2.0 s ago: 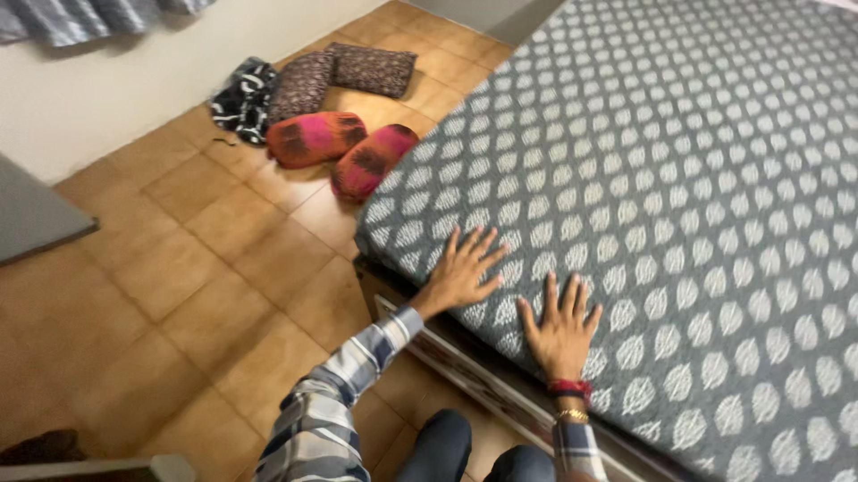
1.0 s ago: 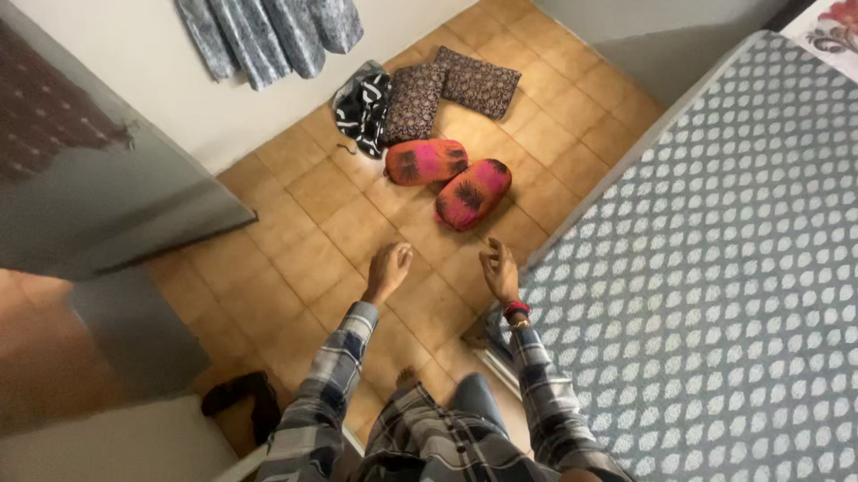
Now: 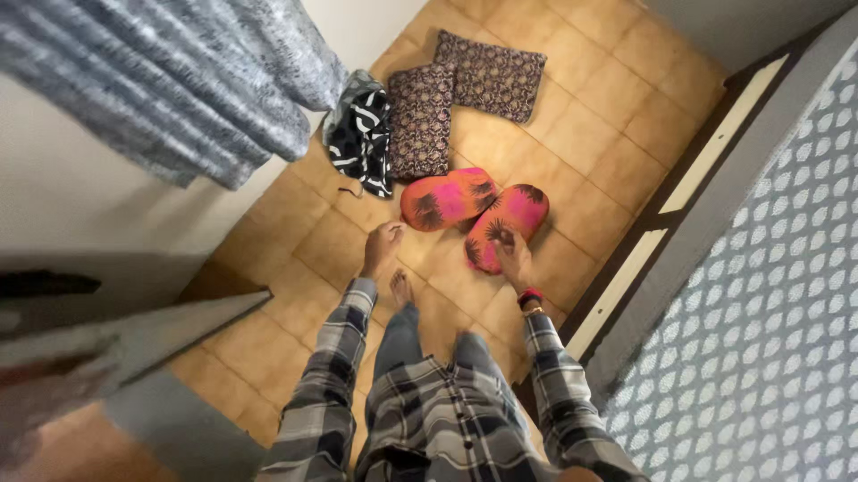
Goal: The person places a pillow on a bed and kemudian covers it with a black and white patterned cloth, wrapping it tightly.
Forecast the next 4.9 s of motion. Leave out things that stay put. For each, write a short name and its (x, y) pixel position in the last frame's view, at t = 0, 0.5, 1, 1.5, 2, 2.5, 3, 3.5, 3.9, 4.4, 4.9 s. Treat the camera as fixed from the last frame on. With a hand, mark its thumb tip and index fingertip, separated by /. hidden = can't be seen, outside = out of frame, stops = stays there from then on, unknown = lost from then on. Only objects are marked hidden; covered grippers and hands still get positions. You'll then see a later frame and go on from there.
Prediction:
orange and pink bolster pillow: (448, 198) (448, 198) (434, 131) (461, 127) (509, 192) (502, 157) (484, 135) (438, 150) (614, 79) outside outside
orange and pink bolster pillow: (511, 225) (511, 225) (511, 225) (511, 225) (511, 225) (510, 114) (511, 122) (458, 107) outside (685, 119) outside
black and white patterned pillow cover: (361, 141) (361, 141) (334, 21) (360, 20) (338, 44) (434, 121) (428, 133) (378, 150) (534, 131) (638, 159) (673, 188)
left hand: (404, 229)/(402, 226) (380, 107)/(377, 109) (369, 34)/(354, 10) (394, 33)/(396, 29) (369, 48)/(343, 21) (487, 109)/(480, 96) (460, 120)/(465, 120) (411, 125)/(415, 135) (562, 109)/(560, 124) (692, 140)/(705, 128) (740, 190)/(757, 185)
right hand: (495, 241)/(505, 229) (451, 143)/(463, 136) (460, 95)/(455, 116) (462, 102)/(462, 118) (518, 168)/(515, 180) (524, 176)/(522, 189) (514, 167)/(516, 181) (485, 186)/(493, 205) (641, 235)/(639, 274) (658, 281)/(677, 283) (712, 286)/(739, 288)

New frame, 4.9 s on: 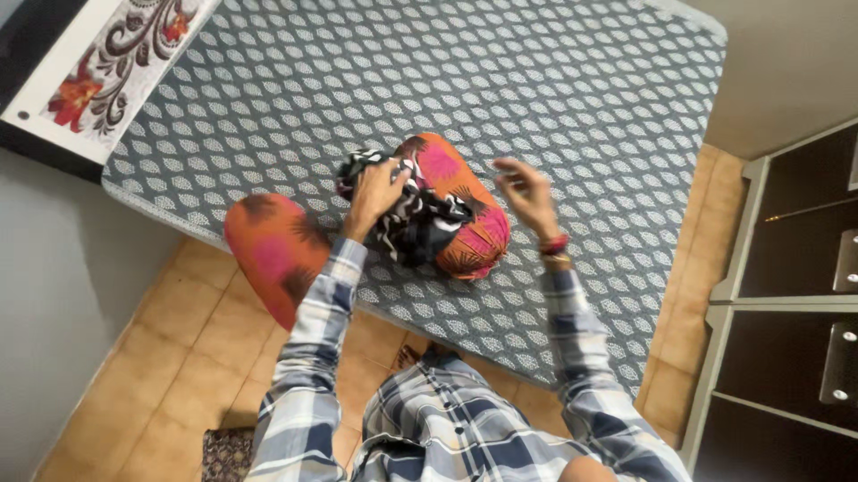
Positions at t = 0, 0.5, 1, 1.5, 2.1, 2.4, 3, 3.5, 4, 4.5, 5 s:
orange and pink bolster pillow: (275, 254) (275, 254) (275, 254) (275, 254) (300, 470) outside (215, 474) (234, 318) (376, 177) (433, 33) (433, 33)
black and white patterned pillow cover: (406, 210) (302, 289) (302, 289) (302, 289) (302, 289) (302, 289) (302, 289) (302, 289) (596, 165) (533, 122) outside
left hand: (413, 169)/(403, 159) (370, 403)/(345, 399) (273, 191)/(260, 171) (142, 314)/(93, 297) (257, 460)/(262, 470) (256, 459)/(255, 478) (233, 456)/(253, 452) (255, 282)/(271, 298) (387, 181)/(387, 181) (477, 191)/(469, 205) (507, 73)/(510, 45)
right hand: (496, 179)/(494, 163) (608, 111)/(624, 76) outside (327, 115)/(317, 77) (234, 377)/(222, 377) (234, 443)/(226, 446) (233, 437)/(180, 429) (327, 256)/(313, 204) (453, 202)/(455, 187) (504, 182)/(505, 178) (564, 141)/(566, 132)

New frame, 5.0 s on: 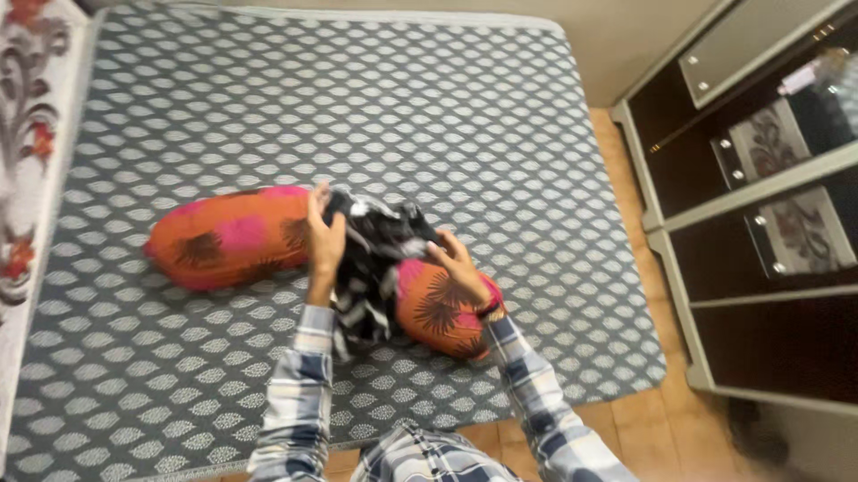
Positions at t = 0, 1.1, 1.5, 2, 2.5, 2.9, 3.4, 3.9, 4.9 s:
orange and pink bolster pillow: (445, 307) (424, 284) (442, 305) (468, 278) (474, 255) (459, 260) (418, 326) (410, 344) (429, 357)
black and white patterned pillow cover: (375, 254) (396, 87) (389, 105) (396, 171) (473, 147) (438, 158) (370, 206) (356, 216) (366, 227)
left hand: (338, 211)/(325, 184) (339, 200)/(344, 178) (362, 180)/(359, 172) (419, 159)/(419, 155) (458, 158)/(456, 152) (412, 186)/(409, 170) (344, 302)/(337, 286) (340, 313)/(340, 307) (361, 323)/(349, 311)
right hand: (429, 247)/(426, 235) (434, 296)/(459, 259) (452, 313)/(471, 279) (494, 309)/(526, 276) (473, 285)/(513, 253) (445, 284)/(471, 259) (412, 343)/(414, 337) (379, 281)/(379, 268) (442, 282)/(438, 271)

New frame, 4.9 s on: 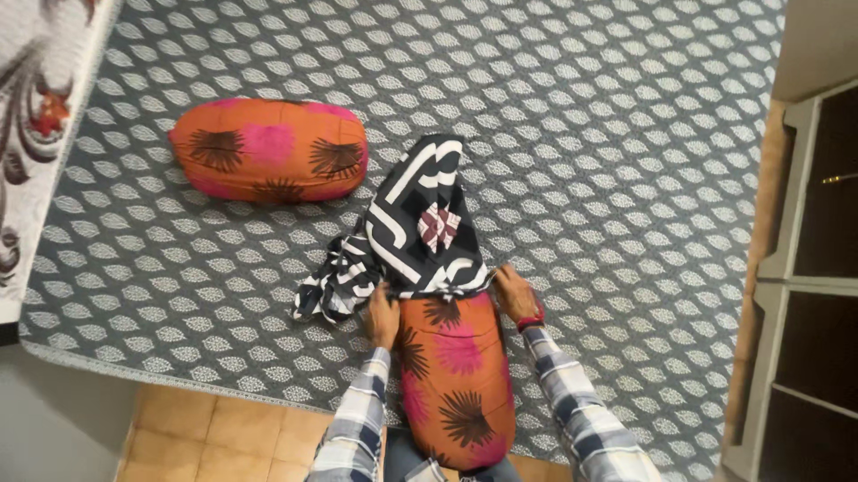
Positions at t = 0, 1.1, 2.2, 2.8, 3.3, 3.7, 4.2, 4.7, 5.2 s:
black and white patterned pillow cover: (426, 225) (442, 159) (459, 113) (457, 66) (423, 162) (425, 172) (427, 174) (428, 185) (430, 177)
left hand: (393, 298)/(385, 281) (377, 142)/(380, 130) (365, 48)/(384, 37) (349, 45)/(362, 23) (391, 255)/(390, 247) (390, 267)/(389, 259) (388, 236)/(388, 232) (399, 265)/(395, 256) (399, 242)/(394, 233)
right hand: (492, 287)/(492, 275) (498, 137)/(497, 117) (563, 46)/(563, 29) (553, 63)/(559, 48) (480, 243)/(483, 239) (483, 251)/(482, 243) (483, 220)/(480, 219) (485, 251)/(482, 251) (495, 227)/(488, 227)

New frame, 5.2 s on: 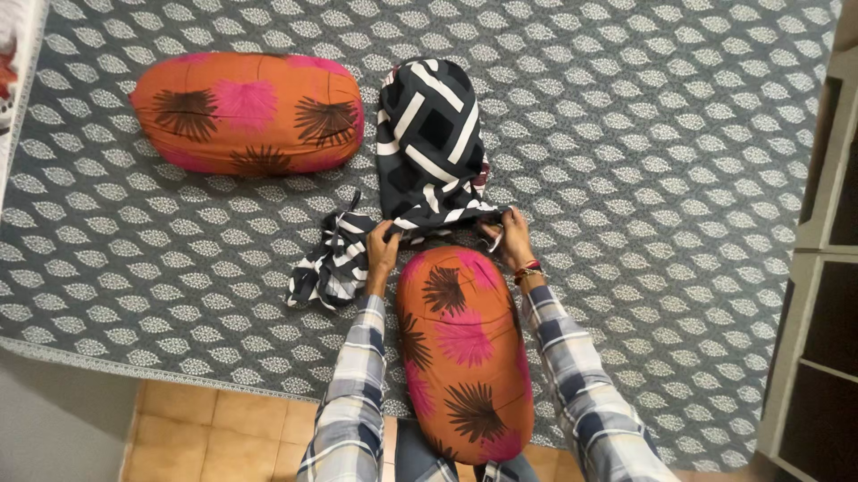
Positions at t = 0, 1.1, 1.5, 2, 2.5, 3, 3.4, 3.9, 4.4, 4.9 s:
orange and pink bolster pillow: (464, 352) (464, 352) (464, 352) (493, 383) (472, 392) (457, 391) (458, 393) (465, 414) (471, 388) (464, 381)
black and white patterned pillow cover: (432, 154) (446, 213) (438, 222) (443, 212) (436, 205) (431, 196) (435, 200) (445, 223) (440, 234) (420, 233)
left hand: (398, 229)/(392, 219) (415, 323)/(406, 315) (415, 331)/(408, 316) (463, 295)/(456, 295) (416, 283)/(413, 276) (392, 263)/(390, 259) (412, 264)/(407, 258) (439, 317)/(430, 315) (424, 328)/(425, 315) (412, 308)/(407, 304)
right hand: (506, 210)/(498, 211) (531, 303)/(525, 293) (529, 312)/(529, 305) (513, 288)/(504, 283) (444, 359)/(465, 317) (421, 371)/(447, 320) (421, 372)/(445, 323) (423, 377)/(443, 329) (456, 345)/(469, 297) (462, 326)/(485, 285)

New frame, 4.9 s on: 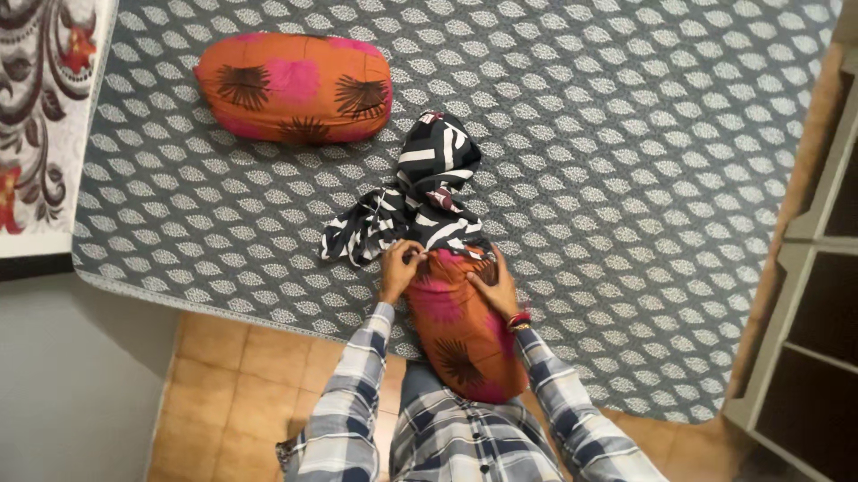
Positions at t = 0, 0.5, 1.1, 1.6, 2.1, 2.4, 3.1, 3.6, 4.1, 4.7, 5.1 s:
orange and pink bolster pillow: (465, 325) (473, 342) (453, 340) (467, 343) (468, 348) (481, 346) (483, 360) (492, 350) (494, 332) (496, 334) (504, 341)
black and white patterned pillow cover: (440, 187) (451, 211) (462, 204) (460, 204) (472, 229) (482, 227) (491, 238) (503, 237) (491, 206) (489, 211) (496, 213)
left hand: (425, 256)/(421, 252) (428, 279)/(425, 275) (444, 273)/(448, 260) (477, 258)/(476, 254) (472, 306)/(474, 304) (469, 262)/(469, 259) (466, 310)/(467, 303) (475, 292)/(465, 282) (471, 261)/(469, 241) (484, 262)/(485, 255) (495, 310)/(499, 298)
right hand: (469, 277)/(495, 243) (498, 280)/(515, 267) (475, 281)/(459, 285) (508, 275)/(511, 270) (515, 304)/(515, 300) (542, 292)/(546, 288) (525, 312)/(526, 307) (554, 290)/(549, 285) (517, 270)/(524, 265) (525, 274)/(528, 269) (533, 274)/(538, 269)

